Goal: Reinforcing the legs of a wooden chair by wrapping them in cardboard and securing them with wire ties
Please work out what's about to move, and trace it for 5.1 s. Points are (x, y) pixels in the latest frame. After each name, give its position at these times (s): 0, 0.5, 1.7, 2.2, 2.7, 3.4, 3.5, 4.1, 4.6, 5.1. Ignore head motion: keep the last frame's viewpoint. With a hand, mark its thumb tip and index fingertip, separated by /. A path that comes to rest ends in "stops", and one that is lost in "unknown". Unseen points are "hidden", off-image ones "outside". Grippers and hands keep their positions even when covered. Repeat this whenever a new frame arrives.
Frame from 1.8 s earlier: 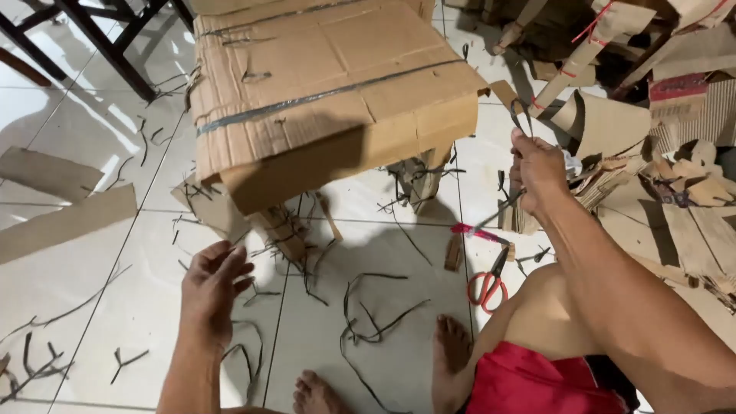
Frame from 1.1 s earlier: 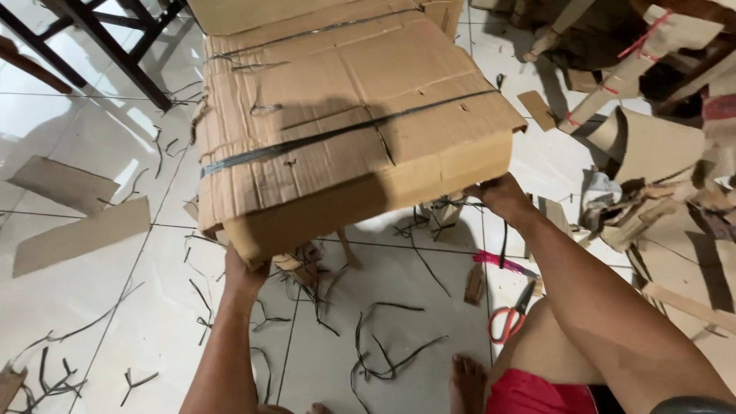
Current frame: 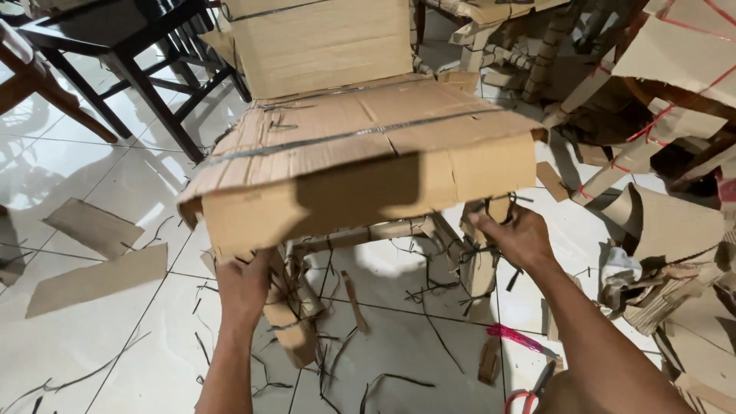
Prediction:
cardboard-wrapped wooden chair: (362, 178) (361, 116) (325, 83) (286, 73) (295, 66) (306, 65) stops
black tie string: (508, 236) (495, 164) (478, 185) (306, 257) (302, 272) (291, 318) (292, 319) (295, 294) (307, 278) (299, 294)
left hand: (271, 241)/(272, 278) (261, 180)/(245, 182) (241, 142)/(227, 136) (291, 272)/(257, 235) (288, 285)/(263, 267) (270, 264)/(290, 264) (264, 270)/(278, 273) (244, 299)/(247, 301) (318, 297)/(297, 265) (228, 303)/(242, 305)
right hand: (473, 221)/(498, 236) (468, 166)/(494, 186) (452, 138)/(495, 117) (317, 253)/(313, 259) (305, 258)/(302, 269) (286, 279)/(285, 297) (283, 279)/(287, 297) (340, 263)/(331, 259) (325, 269)/(321, 283) (326, 282)/(329, 292)

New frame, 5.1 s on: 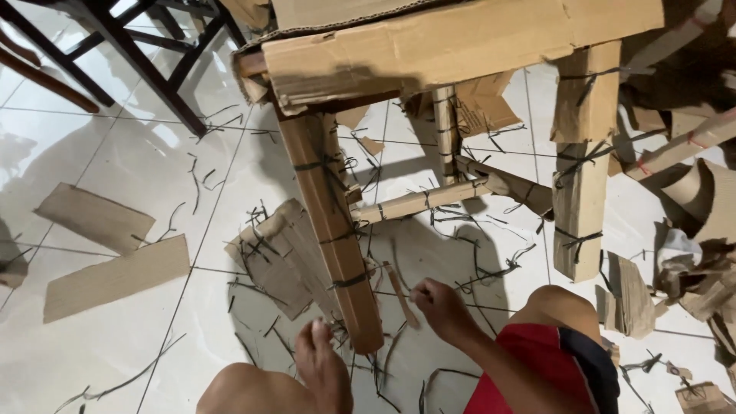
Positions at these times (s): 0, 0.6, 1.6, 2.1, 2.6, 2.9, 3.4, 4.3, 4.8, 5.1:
black tie string: (385, 310) (364, 317) (355, 359) (355, 351) (367, 344) (365, 348) (350, 341) (361, 345) (361, 349) (364, 351)
left hand: (315, 327)/(322, 323) (317, 322)/(336, 319) (332, 332)/(342, 321) (365, 368)/(375, 338) (364, 352)/(373, 348) (349, 340)/(356, 336) (353, 342)/(338, 327) (365, 356)/(360, 351) (360, 358)/(357, 353) (371, 367)/(366, 356)
right hand: (414, 297)/(415, 305) (381, 310)/(392, 317) (372, 381)/(372, 380) (357, 372)/(358, 367) (378, 345)/(369, 333) (381, 347)/(385, 344) (368, 357)/(354, 337) (365, 352)/(369, 353) (371, 353)/(370, 347) (370, 353)/(376, 353)

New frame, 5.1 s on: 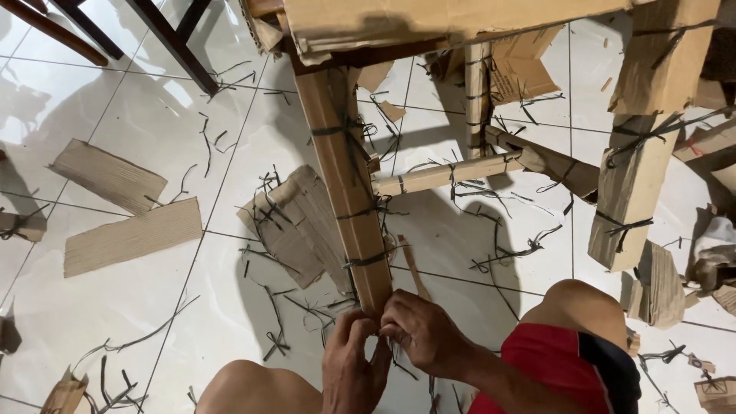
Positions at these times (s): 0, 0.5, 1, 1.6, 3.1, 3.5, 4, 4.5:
black tie string: (377, 327) (375, 323) (380, 316) (384, 312) (361, 325) (384, 313) (374, 322) (369, 325)
left hand: (383, 342)/(379, 332) (373, 333)/(369, 324) (362, 337)/(356, 336) (353, 332)/(359, 336) (340, 332)/(335, 344) (357, 336)/(364, 339) (343, 325)/(349, 331) (327, 310)/(337, 318)
right hand: (384, 330)/(391, 330) (379, 326)/(387, 329) (404, 304)/(417, 301) (415, 301)/(419, 310) (371, 348)/(382, 354) (430, 287)/(419, 304) (407, 330)/(417, 332) (372, 343)/(388, 349)

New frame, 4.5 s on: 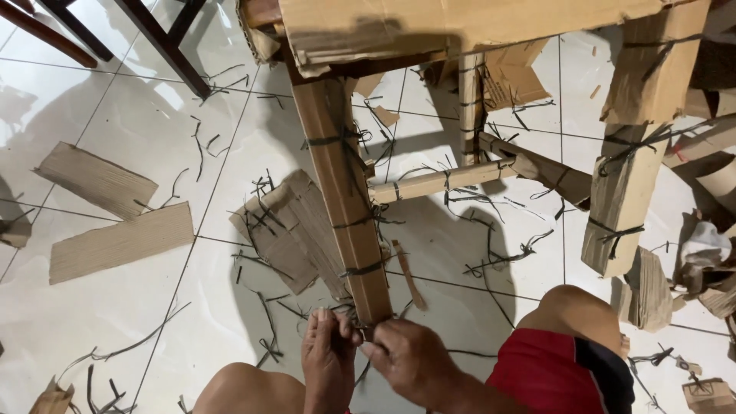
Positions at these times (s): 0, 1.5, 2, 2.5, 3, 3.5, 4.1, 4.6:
black tie string: (366, 330) (369, 322) (379, 319) (387, 317) (395, 318) (394, 324) (389, 322) (389, 319)
left hand: (323, 315)/(333, 323) (356, 336)/(356, 329) (376, 335)/(381, 329) (384, 332)/(384, 320) (383, 330)/(385, 312) (386, 331)/(387, 318) (384, 334)/(385, 325) (388, 335)/(389, 325)
right hand: (369, 349)/(385, 354) (383, 321)/(398, 330) (383, 318)/(393, 331) (386, 321)/(400, 335) (401, 332)/(404, 341) (401, 349)/(404, 351) (409, 334)/(399, 330) (404, 314)/(401, 319)

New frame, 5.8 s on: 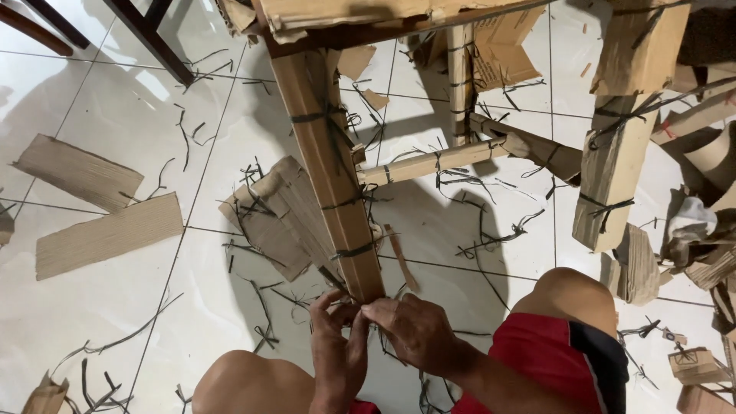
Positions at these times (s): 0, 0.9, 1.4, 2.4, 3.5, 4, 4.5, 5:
black tie string: (354, 302) (361, 304) (359, 306) (363, 310) (379, 300) (380, 301) (378, 297) (378, 303)
left hand: (366, 315)/(342, 293) (364, 323)/(337, 320) (361, 321)/(337, 320) (357, 316)/(363, 318) (349, 306)/(350, 304) (322, 303)/(326, 299) (344, 299)/(349, 292) (301, 316)/(305, 308)
right hand: (378, 322)/(368, 311) (374, 318)/(372, 309) (370, 317)/(368, 311) (369, 318)/(373, 318) (409, 299)/(408, 298) (428, 272)/(427, 278) (395, 281)/(392, 254) (410, 272)/(413, 252)

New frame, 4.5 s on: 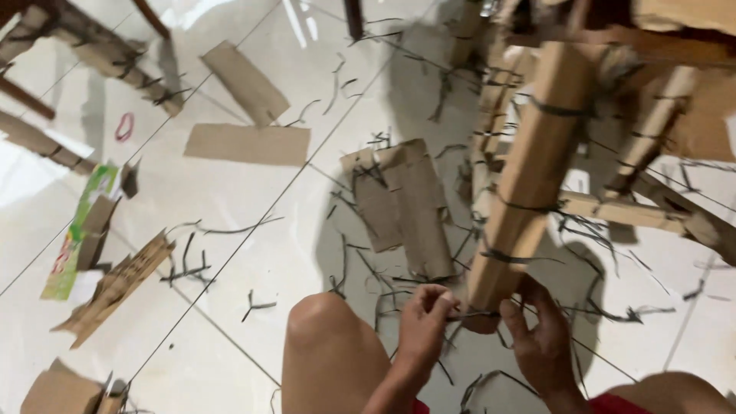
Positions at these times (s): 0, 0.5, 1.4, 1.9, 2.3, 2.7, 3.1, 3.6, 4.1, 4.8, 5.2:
long black tie string: (224, 231) (224, 231) (229, 234) (234, 251) (316, 216) (451, 239) (459, 252) (615, 265) (620, 333) (568, 301) (578, 307)
left hand: (447, 298)/(451, 294) (408, 294)/(413, 288) (250, 245)/(243, 228) (265, 250)/(267, 250) (301, 212)/(296, 204) (429, 221)/(419, 203) (397, 210)/(403, 186) (445, 209)/(445, 186) (624, 352)/(601, 365) (533, 278)/(552, 269) (538, 290)/(528, 295)
right hand: (508, 308)/(513, 281) (519, 307)/(529, 289) (531, 304)/(543, 268) (524, 304)/(537, 282) (520, 295)/(530, 276) (454, 269)/(488, 205) (524, 294)/(527, 298) (677, 301)/(664, 309) (641, 355)/(646, 298) (611, 328)/(616, 339) (646, 329)/(636, 349)

